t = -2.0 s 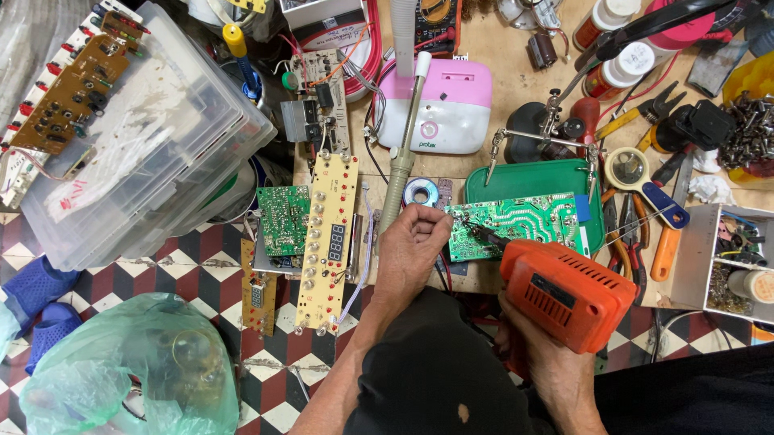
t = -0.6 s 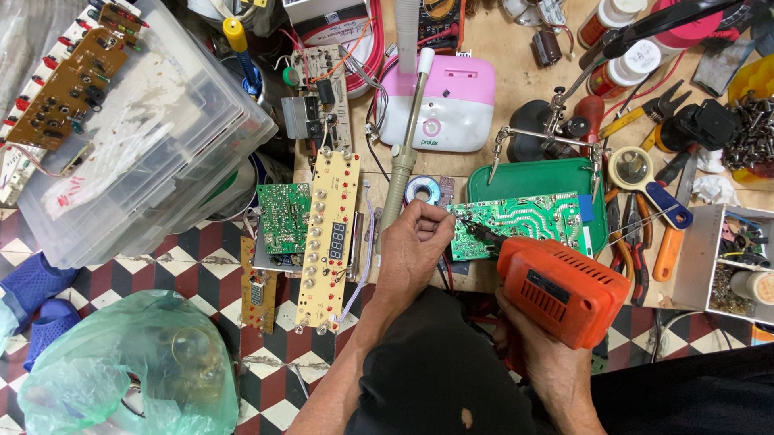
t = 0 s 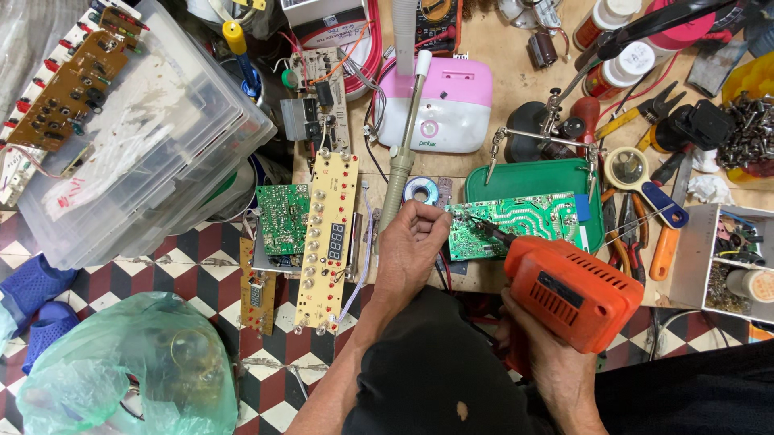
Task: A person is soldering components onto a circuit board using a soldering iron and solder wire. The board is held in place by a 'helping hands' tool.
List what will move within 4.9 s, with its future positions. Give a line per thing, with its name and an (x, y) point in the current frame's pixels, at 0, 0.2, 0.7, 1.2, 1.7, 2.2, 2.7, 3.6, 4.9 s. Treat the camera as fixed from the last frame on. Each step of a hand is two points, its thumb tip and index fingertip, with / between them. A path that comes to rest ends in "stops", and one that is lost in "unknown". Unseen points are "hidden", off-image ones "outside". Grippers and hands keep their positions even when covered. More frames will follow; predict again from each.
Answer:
orange soldering gun: (571, 291) (567, 290) (561, 287) (562, 288) (575, 290) (564, 292) (559, 290) stops
right hand: (509, 295)/(541, 257) (504, 296)/(525, 259) (505, 292)/(530, 262) (504, 292)/(527, 263) (512, 296)/(536, 273) (507, 297)/(531, 265) (501, 291)/(520, 259) stops

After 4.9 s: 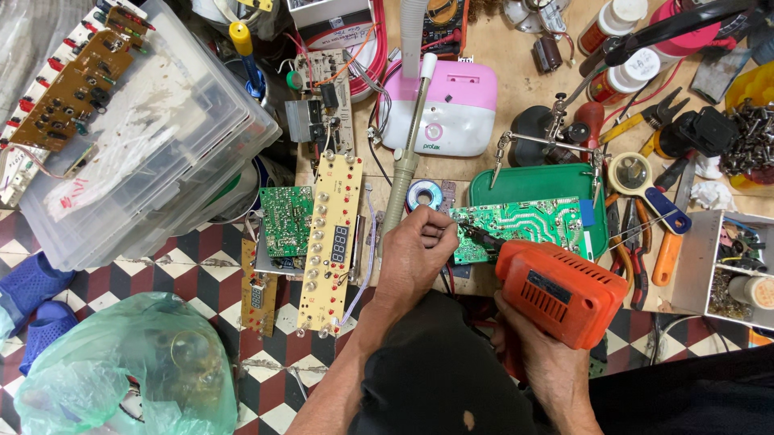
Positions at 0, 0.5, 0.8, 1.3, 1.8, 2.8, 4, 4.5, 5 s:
orange soldering gun: (560, 291) (592, 299) (600, 307) (730, 302) (772, 238) outside stops
green and white circuit board with heatsink: (520, 227) (520, 227) (520, 227) (520, 227) (520, 227) (516, 229) (465, 297) (468, 296) (471, 307)
thin solder wire: (457, 222) (440, 216) hidden hidden hidden hidden hidden hidden hidden
left hand: (455, 229)/(451, 230) (436, 220)/(435, 222) (429, 226)/(426, 224) (385, 238)/(392, 241) (68, 409)/(182, 309) (454, 246)/(457, 238) (393, 266)/(407, 260) (403, 267)/(414, 257) (395, 255)/(397, 239)
right hand: (503, 295)/(524, 263) (524, 302)/(555, 275) (532, 311)/(582, 281) (666, 298)/(646, 290) (738, 233)/(717, 237) (605, 249)/(592, 237) (537, 308)/(525, 305) (537, 306)/(517, 313) (539, 304)/(487, 325)

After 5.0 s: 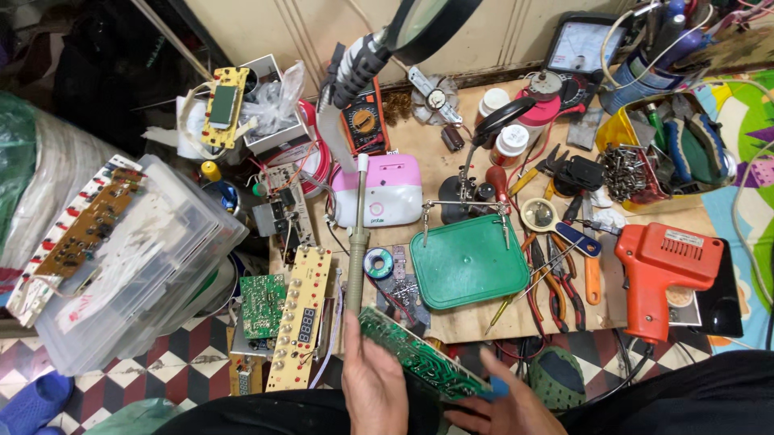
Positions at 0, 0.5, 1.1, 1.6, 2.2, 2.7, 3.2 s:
green and white circuit board with heatsink: (426, 359) (469, 355) (500, 325) (502, 334) (485, 315) (468, 270) (466, 273)
left hand: (346, 323)/(352, 309) (402, 271)/(434, 264) (420, 304)/(421, 295) (422, 309)/(421, 312) (411, 312)/(413, 312) (412, 305)/(418, 302) (544, 394)/(592, 433)
right hand: (481, 345)/(450, 375) (531, 357)/(521, 335) (560, 334)/(554, 308) (560, 338)/(560, 315) (529, 298)/(538, 283) (496, 233)/(518, 218) (566, 190)/(566, 201)

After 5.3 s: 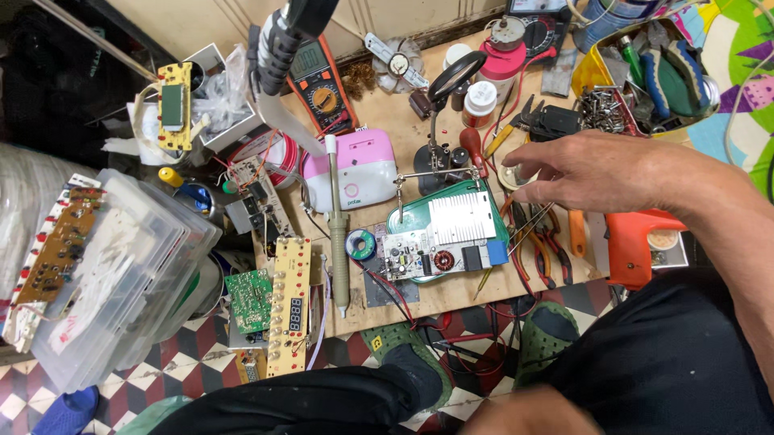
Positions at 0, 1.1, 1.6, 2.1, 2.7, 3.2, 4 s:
left hand: (562, 384)/(562, 395) (424, 272)/(435, 287) (422, 293)/(472, 340) (477, 351)/(427, 296) (431, 345)/(386, 307) (311, 325)/(320, 314) (310, 358)/(337, 347)
right hand: (514, 195)/(506, 167) (518, 201)/(508, 162) (514, 197)/(507, 165) (448, 356)/(446, 339) (426, 362)/(420, 346) (409, 358)/(405, 353) (379, 321)/(376, 304)

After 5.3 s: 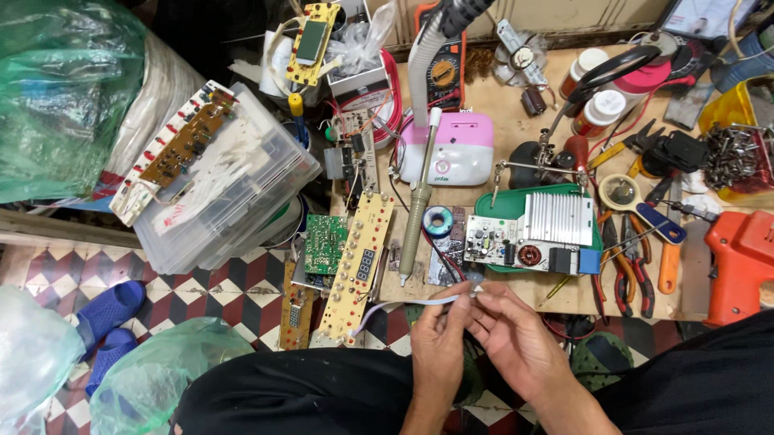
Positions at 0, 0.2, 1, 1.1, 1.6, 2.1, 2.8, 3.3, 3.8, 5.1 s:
green and white circuit board with heatsink: (532, 238) (532, 238) (532, 238) (532, 238) (532, 238) (532, 238) (513, 242) stops
long yellow display board with ribbon cable: (357, 266) (356, 267) (357, 268) (358, 265) (365, 254) stops
left hand: (464, 300)/(470, 285) (459, 291)/(468, 281) (466, 267)/(465, 262) (456, 248)/(455, 242) (463, 230)/(466, 231) (471, 231)/(466, 229) (458, 230)/(451, 234) (458, 236)/(451, 241) stops
right hand: (479, 299)/(479, 287) (480, 292)/(474, 284) (477, 272)/(473, 267) (483, 275)/(477, 272) (496, 277)/(489, 275) (578, 241)/(573, 244) (550, 240)/(566, 224) stops

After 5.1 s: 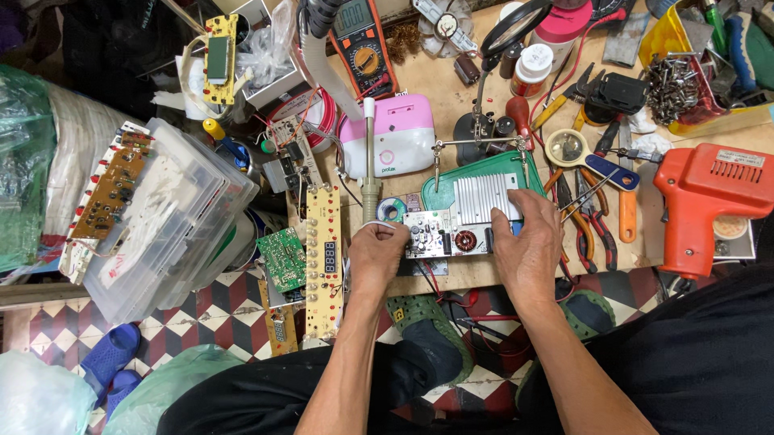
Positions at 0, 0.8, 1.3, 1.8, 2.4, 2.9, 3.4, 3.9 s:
green and white circuit board with heatsink: (464, 224) (467, 224) (465, 221) (470, 220) (465, 225) (468, 225) (462, 229) (460, 239)
left hand: (404, 231)/(405, 239) (412, 231)/(413, 238) (414, 234)/(417, 238) (418, 225)/(414, 226) (432, 231)/(413, 222) (425, 229)/(413, 219) (412, 230)/(412, 220) (405, 234)/(410, 226)
right hand: (496, 213)/(509, 195) (497, 213)/(509, 194) (497, 212)/(510, 192) (507, 211)/(518, 195) (496, 222)/(507, 202) (497, 221)/(510, 203) (505, 216)/(515, 197) (486, 235)/(492, 222)

